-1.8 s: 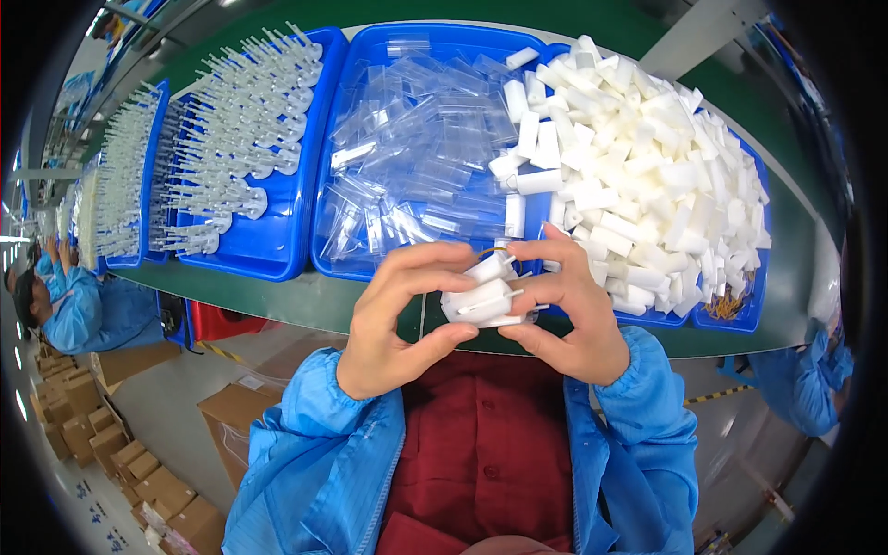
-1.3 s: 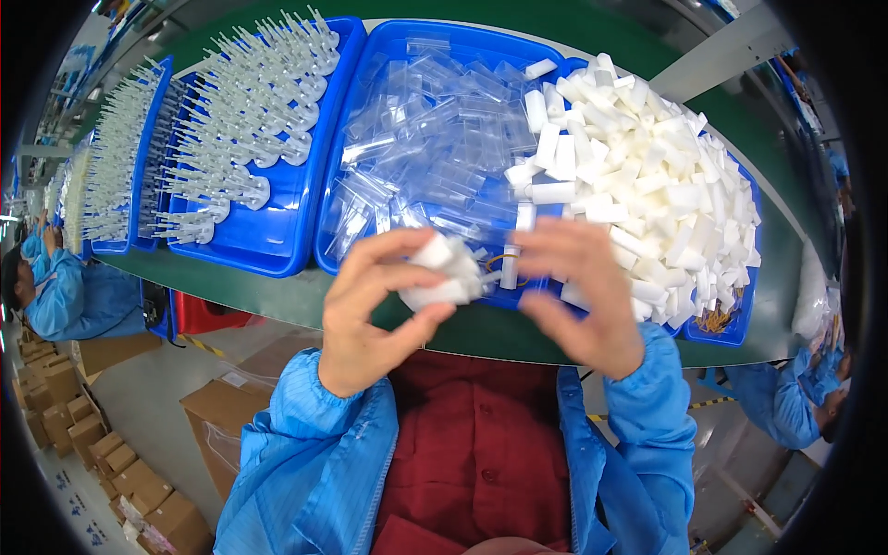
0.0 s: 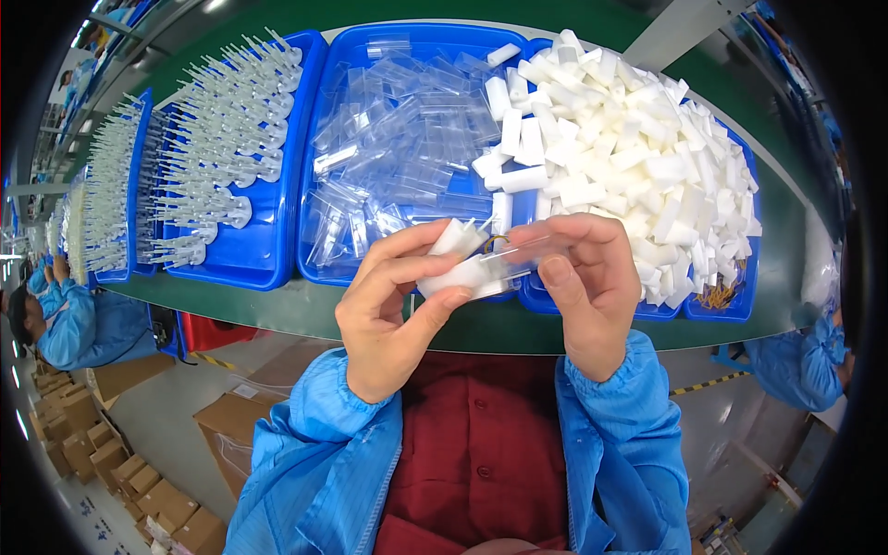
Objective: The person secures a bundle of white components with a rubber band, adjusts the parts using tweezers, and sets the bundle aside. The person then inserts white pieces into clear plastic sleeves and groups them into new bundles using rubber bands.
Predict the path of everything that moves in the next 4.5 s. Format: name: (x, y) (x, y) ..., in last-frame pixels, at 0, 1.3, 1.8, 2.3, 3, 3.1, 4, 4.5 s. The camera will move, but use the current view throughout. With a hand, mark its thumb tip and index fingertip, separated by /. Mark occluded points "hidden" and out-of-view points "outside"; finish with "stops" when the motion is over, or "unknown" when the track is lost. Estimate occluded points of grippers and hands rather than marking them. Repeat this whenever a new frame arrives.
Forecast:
white pronged holder with foam pieces: (462, 264) (484, 279) (468, 278) (418, 262) (411, 247) (413, 245) (463, 262) (470, 265)
clear plastic sleeve: (524, 254) (491, 283) hidden hidden hidden hidden hidden hidden
clear plastic sleeve: hidden hidden hidden hidden hidden hidden (539, 239) (514, 258)
left hand: (468, 298)/(457, 259) (459, 310)/(449, 263) (464, 323)/(438, 272) (434, 300)/(409, 266) (417, 281)/(398, 243) (414, 275)/(395, 236) (465, 296)/(455, 258) (468, 297)/(460, 261)
right hand: (544, 262)/(551, 221) (545, 270)/(551, 236) (506, 308)/(510, 274) (508, 245)/(498, 210) (483, 217)/(462, 191) (485, 218)/(463, 193) (526, 221)/(550, 213) (504, 246)/(539, 230)

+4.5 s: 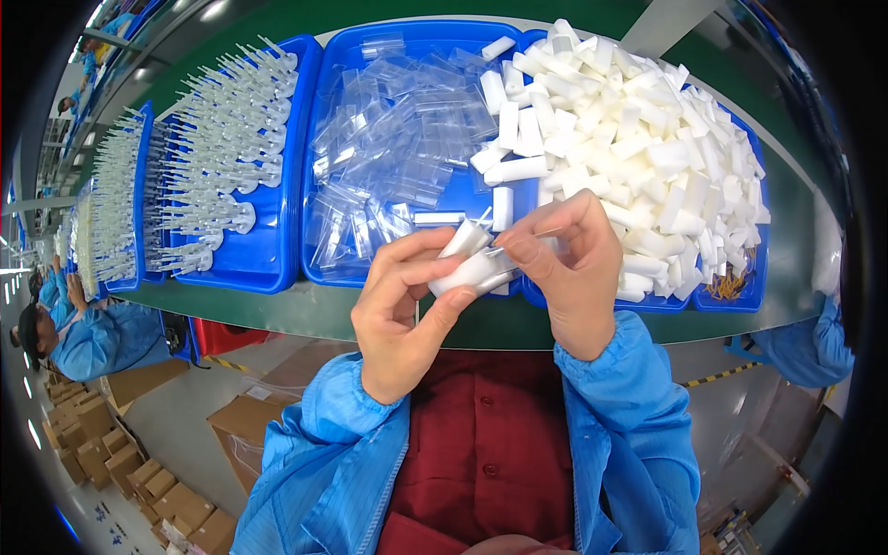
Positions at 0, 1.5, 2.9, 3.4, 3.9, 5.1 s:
white pronged holder with foam pieces: (470, 262) (479, 277) (421, 252) (459, 271) (459, 271) (459, 280)
clear plastic sleeve: (513, 254) (492, 285) hidden hidden hidden hidden
clear plastic sleeve: hidden hidden (519, 194) (514, 243) (509, 263) (481, 285)
left hand: (469, 294)/(459, 258) (462, 320)/(457, 284) (430, 287)/(413, 249) (462, 301)/(458, 268) (457, 294)/(454, 263) (460, 294)/(459, 278)
right hand: (502, 242)/(538, 224) (501, 273)/(515, 231) (487, 229)/(495, 173) (511, 231)/(518, 204) (508, 256)/(525, 240) (487, 280)/(512, 267)

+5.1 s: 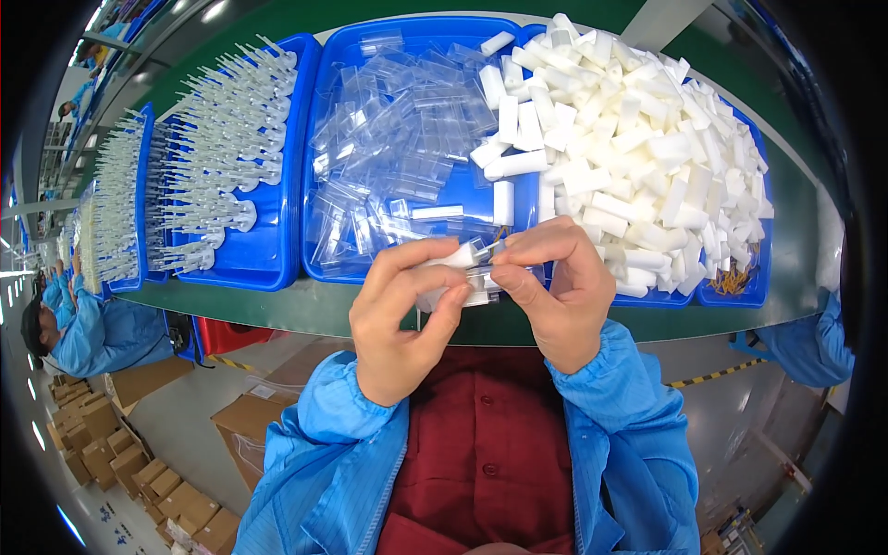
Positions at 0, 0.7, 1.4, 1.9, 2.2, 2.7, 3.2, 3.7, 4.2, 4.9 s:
white pronged holder with foam pieces: (459, 276) (471, 268) (469, 289) (387, 234) (393, 234) (471, 264) (473, 263) (469, 263) (476, 270) (470, 272)
clear plastic sleeve: hidden hidden hidden hidden hidden (527, 218) (522, 237) (495, 253) (487, 270) hidden
left hand: (460, 289)/(459, 274) (451, 298)/(448, 253) (468, 327)/(466, 278) (391, 262)/(369, 230) (400, 264)/(378, 231) (473, 298)/(469, 263) (471, 291)/(464, 261) (460, 283)/(457, 256) (457, 285)/(463, 266) (453, 302)/(458, 264)
right hand: (488, 275)/(513, 262) (503, 249)/(521, 241) (482, 332)/(493, 302) (480, 280)/(470, 255) (483, 270)/(470, 250) (544, 220)/(526, 164) (532, 233)/(526, 198) (527, 252)/(518, 210) (523, 274)/(518, 238) (511, 274)/(496, 244)

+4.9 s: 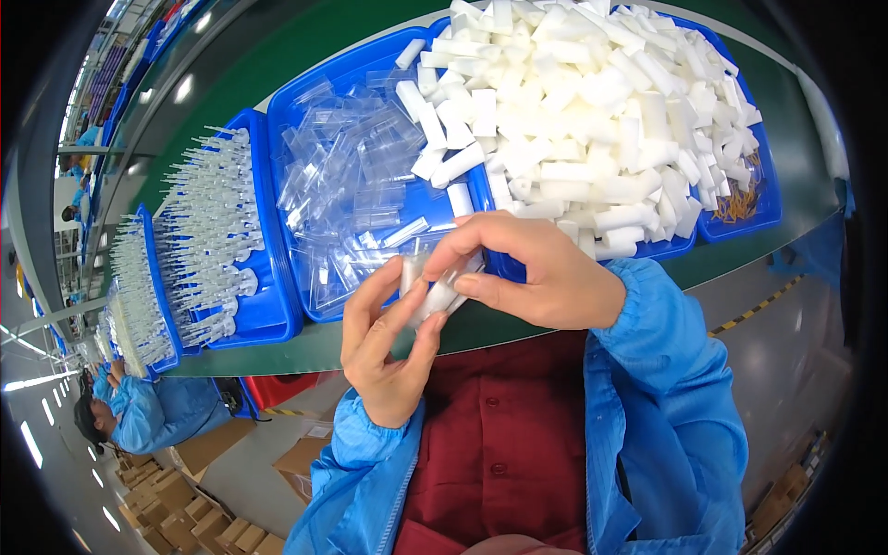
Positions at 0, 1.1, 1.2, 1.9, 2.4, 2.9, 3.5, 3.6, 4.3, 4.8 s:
white pronged holder with foam pieces: (434, 284) (429, 290) (424, 292) (428, 290) (459, 294) (462, 290) (461, 290) (464, 295) (463, 288) (443, 297)
left hand: (438, 314)/(424, 280) (451, 342)/(377, 264) (452, 347)/(359, 244) (457, 287)/(459, 243) (461, 339)/(418, 261) (474, 348)/(406, 254) (470, 336)/(434, 262) (471, 338)/(437, 266) (466, 330)/(423, 255) (472, 347)/(425, 246)
right hand: (468, 277)/(443, 253) (463, 288)/(438, 263) (455, 288)/(424, 260) (472, 320)/(411, 263) (490, 318)/(440, 255) (486, 339)/(461, 224) (495, 320)/(453, 253) (496, 322)/(451, 258) (499, 313)/(453, 232) (479, 329)/(441, 244)

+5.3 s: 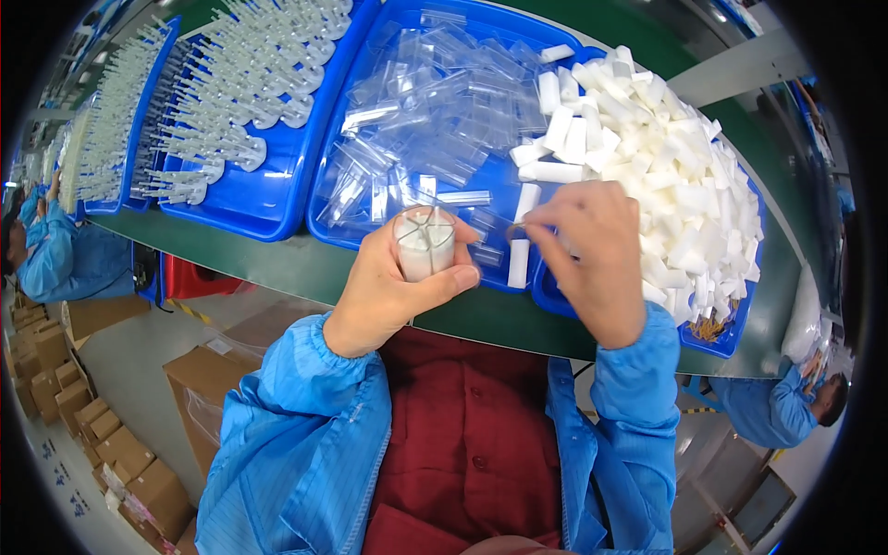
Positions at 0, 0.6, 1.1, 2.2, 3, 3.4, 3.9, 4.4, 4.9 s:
white pronged holder with foam pieces: (425, 246) (460, 226) (413, 212) (508, 354) (549, 285) (535, 234) (532, 295) (523, 259) (495, 297)
yellow rubber band: (515, 230) (546, 269) (464, 251) hidden (529, 285) (533, 231) (531, 306) (527, 277) (485, 294)
left hand: (478, 272)/(471, 231) (521, 254)/(500, 225) (486, 267)/(458, 227) (572, 308)/(564, 322) (522, 276)/(560, 175) (527, 302)/(520, 179) (502, 352)/(524, 238) (517, 317)/(508, 215) (515, 327)/(525, 225)
right hand: (543, 232)/(539, 220) (545, 280)/(550, 262) (593, 318)/(591, 284) (541, 399)/(523, 371) (523, 285)/(555, 251) (537, 296)/(569, 221) (528, 347)/(557, 245) (556, 319)/(570, 221) (529, 317)/(516, 262)

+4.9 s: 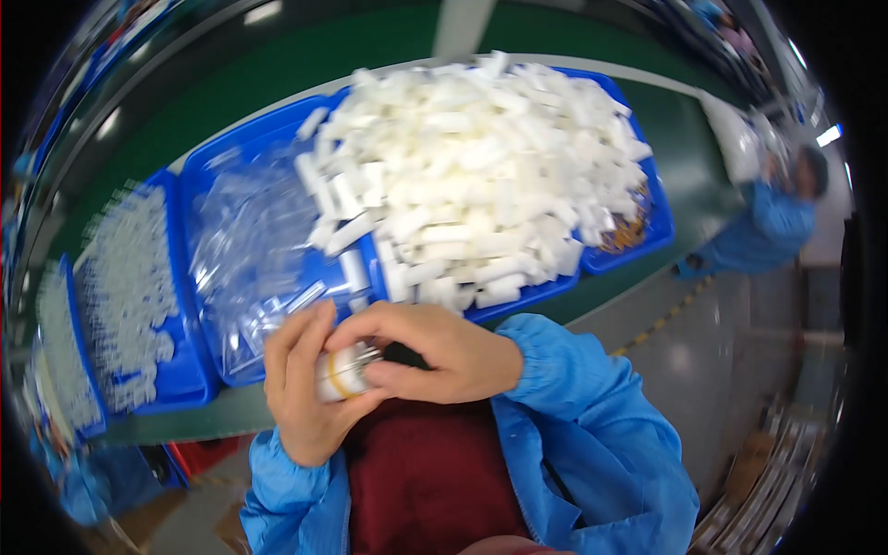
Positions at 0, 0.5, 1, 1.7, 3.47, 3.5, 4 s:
white pronged holder with foam pieces: (344, 372) (352, 330) (353, 334) (369, 330) (375, 350) (376, 350) (367, 340)
yellow rubber band: (334, 375) (352, 333) (356, 332) (364, 335) (377, 351) (377, 350) (368, 341)
dark metal tweezers: hidden hidden hidden (693, 201) (430, 296) (430, 296) (448, 288)
left hand: (395, 378)/(326, 308) (386, 341)/(343, 284) (384, 347)/(346, 285) (390, 346)/(360, 290) (390, 366)/(370, 305) (390, 366)/(370, 305) (394, 358)/(364, 296)
right hand: (379, 372)/(344, 336) (634, 197)/(629, 184) (667, 220)/(661, 210) (683, 201)/(688, 181) (428, 282)/(430, 266) (427, 285)/(430, 268) (441, 278)/(448, 258)

